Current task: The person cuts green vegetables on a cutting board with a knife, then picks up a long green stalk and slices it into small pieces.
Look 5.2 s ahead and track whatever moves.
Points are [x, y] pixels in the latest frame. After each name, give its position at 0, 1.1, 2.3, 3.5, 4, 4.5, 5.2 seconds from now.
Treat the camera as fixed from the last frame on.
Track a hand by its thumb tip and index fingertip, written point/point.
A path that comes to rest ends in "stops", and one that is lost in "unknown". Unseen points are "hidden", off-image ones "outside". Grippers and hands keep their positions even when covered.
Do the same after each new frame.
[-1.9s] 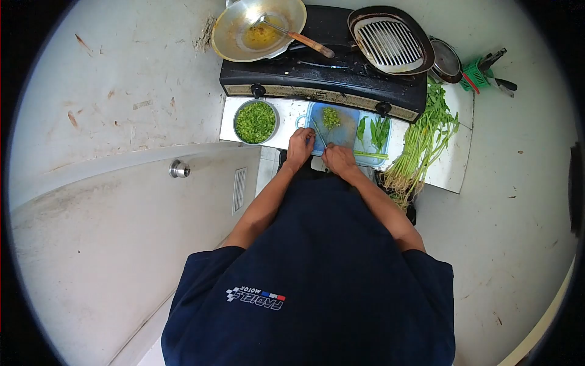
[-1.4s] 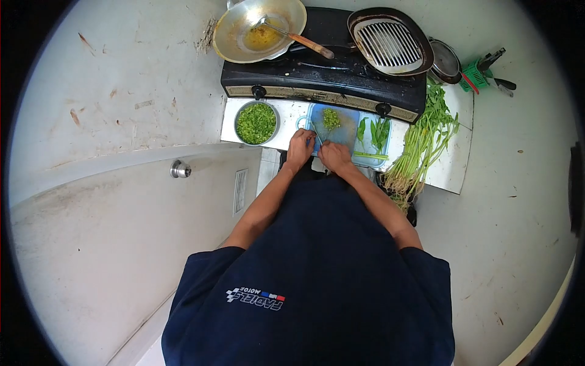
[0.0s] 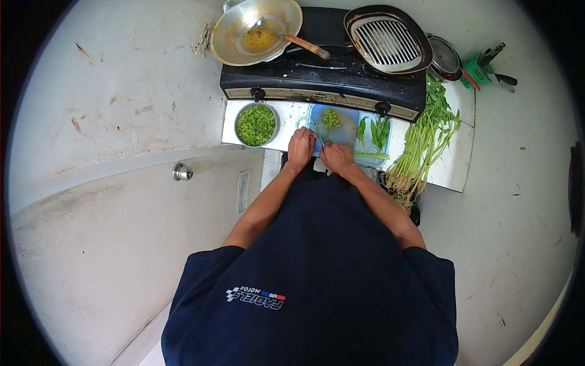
kitchen knife: [321, 140] [322, 141] [321, 141] [324, 141] [334, 134] [348, 142] [353, 143]
left hand: [313, 137]/[313, 136] [313, 138]/[314, 137] [314, 138]/[314, 137] [313, 139]/[313, 137] [322, 141]/[323, 124] [328, 141]/[341, 125] [338, 145]/[348, 129]
right hand: [324, 149]/[330, 151] [324, 152]/[330, 152] [324, 152]/[330, 153] [325, 151]/[332, 151] [336, 143]/[344, 138] [354, 152]/[359, 145] [358, 155]/[366, 148]

